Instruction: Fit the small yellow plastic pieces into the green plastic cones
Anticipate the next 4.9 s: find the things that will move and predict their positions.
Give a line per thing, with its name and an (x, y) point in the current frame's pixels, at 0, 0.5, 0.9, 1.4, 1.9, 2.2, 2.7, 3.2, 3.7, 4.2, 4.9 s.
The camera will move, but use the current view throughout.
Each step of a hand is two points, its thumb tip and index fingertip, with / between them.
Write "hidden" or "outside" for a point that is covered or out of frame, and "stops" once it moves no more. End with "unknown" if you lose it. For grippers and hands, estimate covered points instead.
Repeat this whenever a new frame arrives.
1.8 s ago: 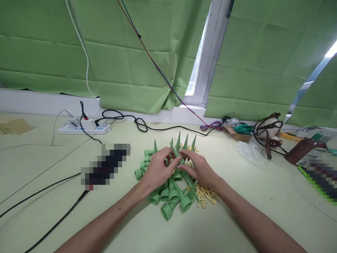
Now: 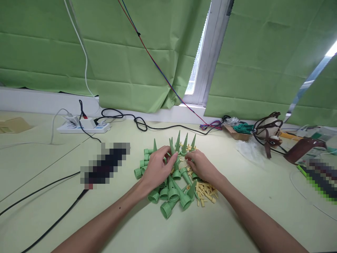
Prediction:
green plastic cone: (173, 151) (174, 153) (175, 154) (178, 156) (176, 155) (171, 155) (173, 155) (174, 157) (175, 158) (179, 159) (182, 161)
small yellow plastic piece: (186, 159) (185, 154) (182, 154) (182, 156) (181, 156) (180, 156) (179, 157) (180, 157) (181, 157) (184, 157) (187, 154)
left hand: (178, 153)/(172, 161) (179, 155)/(171, 163) (180, 157)/(171, 164) (183, 159)/(174, 167) (181, 156)/(175, 164) (176, 149)/(166, 160) (177, 151)/(169, 162) (179, 153)/(170, 162) (180, 156)/(177, 162) (177, 166)/(186, 159) (180, 152)/(176, 166)
right hand: (189, 160)/(185, 162) (188, 154)/(183, 154) (187, 153)/(182, 153) (186, 155)/(182, 155) (184, 156)/(184, 159) (184, 156)/(183, 159) (183, 159)/(180, 161) (182, 159)/(180, 162) (183, 157)/(183, 163) (186, 153)/(187, 160) (190, 152)/(187, 157)

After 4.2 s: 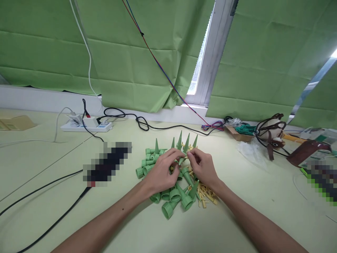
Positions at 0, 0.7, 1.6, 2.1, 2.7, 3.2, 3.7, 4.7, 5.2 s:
left hand: (179, 166)/(189, 160) (182, 152)/(178, 166) (180, 163)/(187, 158) (178, 152)/(178, 163) (185, 160)/(182, 160) (181, 161)/(186, 158) (179, 160)/(186, 157) (184, 155)/(176, 166) (183, 163)/(188, 159)
right hand: (188, 153)/(189, 161) (192, 152)/(189, 157) (192, 155)/(192, 162) (191, 154)/(189, 159) (190, 155)/(188, 161) (187, 154)/(187, 161) (188, 154)/(191, 166) (189, 153)/(189, 162) (192, 153)/(195, 166)

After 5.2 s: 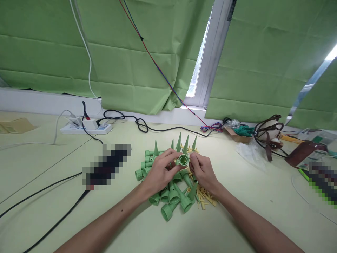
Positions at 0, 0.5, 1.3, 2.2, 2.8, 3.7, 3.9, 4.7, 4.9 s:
left hand: (182, 164)/(187, 160) (177, 161)/(179, 160) (183, 161)/(179, 164) (180, 155)/(173, 170) (183, 160)/(177, 165) (176, 164)/(182, 160) (178, 160)/(178, 158) (184, 165)/(180, 168) (182, 167)/(189, 165)
right hand: (191, 154)/(194, 167) (191, 154)/(194, 166) (187, 156)/(193, 167) (190, 153)/(192, 165) (188, 156)/(188, 163) (188, 156)/(193, 170) stops

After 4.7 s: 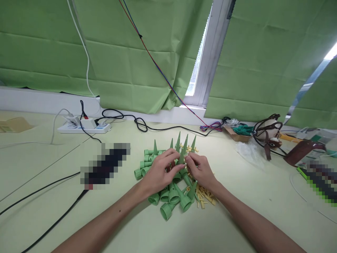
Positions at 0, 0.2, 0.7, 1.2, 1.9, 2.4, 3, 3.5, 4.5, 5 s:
green plastic cone: (182, 157) (181, 161) (182, 160) (184, 163) (185, 163) (181, 159) (181, 157) (181, 161) (183, 161) (185, 162)
left hand: (183, 164)/(179, 168) (182, 166)/(188, 165) (177, 161)/(182, 154) (186, 161)/(179, 167) (178, 163)/(187, 162) (178, 151)/(175, 164) (185, 162)/(181, 160) (181, 163)/(187, 159) (186, 163)/(179, 163) (181, 163)/(185, 161)

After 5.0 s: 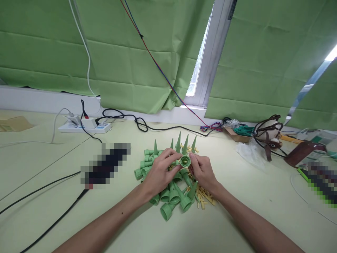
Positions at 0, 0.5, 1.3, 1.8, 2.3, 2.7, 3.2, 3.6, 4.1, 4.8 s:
green plastic cone: (185, 162) (184, 162) (181, 158) (182, 158) (180, 157) (180, 157) (181, 161) (184, 157) (184, 163) (183, 158)
left hand: (181, 163)/(185, 161) (177, 162)/(182, 158) (182, 154)/(179, 167) (184, 162)/(181, 164) (185, 162)/(184, 158) (185, 162)/(183, 157) (182, 164)/(187, 161) (181, 160)/(180, 158) (183, 158)/(177, 170) (184, 164)/(180, 164)

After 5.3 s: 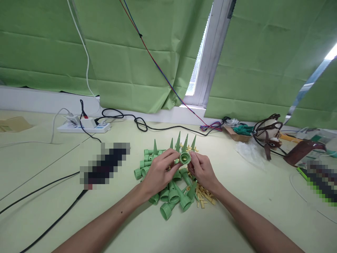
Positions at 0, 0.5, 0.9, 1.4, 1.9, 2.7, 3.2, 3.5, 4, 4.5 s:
green plastic cone: (185, 159) (182, 156) (180, 157) (182, 153) (184, 160) (181, 156) (178, 162) (177, 168) (176, 165) (176, 165)
small yellow plastic piece: (188, 156) (187, 156) (184, 158) (185, 158) (185, 159) (185, 160) (182, 162) (181, 164) (178, 166) (178, 166)
left hand: (181, 162)/(183, 162) (177, 153)/(176, 164) (179, 155)/(175, 166) (181, 159)/(181, 157) (181, 164)/(188, 161) (184, 161)/(181, 158) (180, 154)/(181, 159) (180, 152)/(179, 166) (179, 152)/(175, 167) (179, 154)/(175, 167)
right hand: (191, 152)/(193, 168) (189, 153)/(193, 166) (186, 156)/(190, 167) (187, 155)/(191, 167) (186, 153)/(192, 170) (185, 155)/(191, 167) (181, 159)/(190, 168) (177, 164)/(183, 170) (175, 164)/(178, 169) (174, 164)/(177, 168)

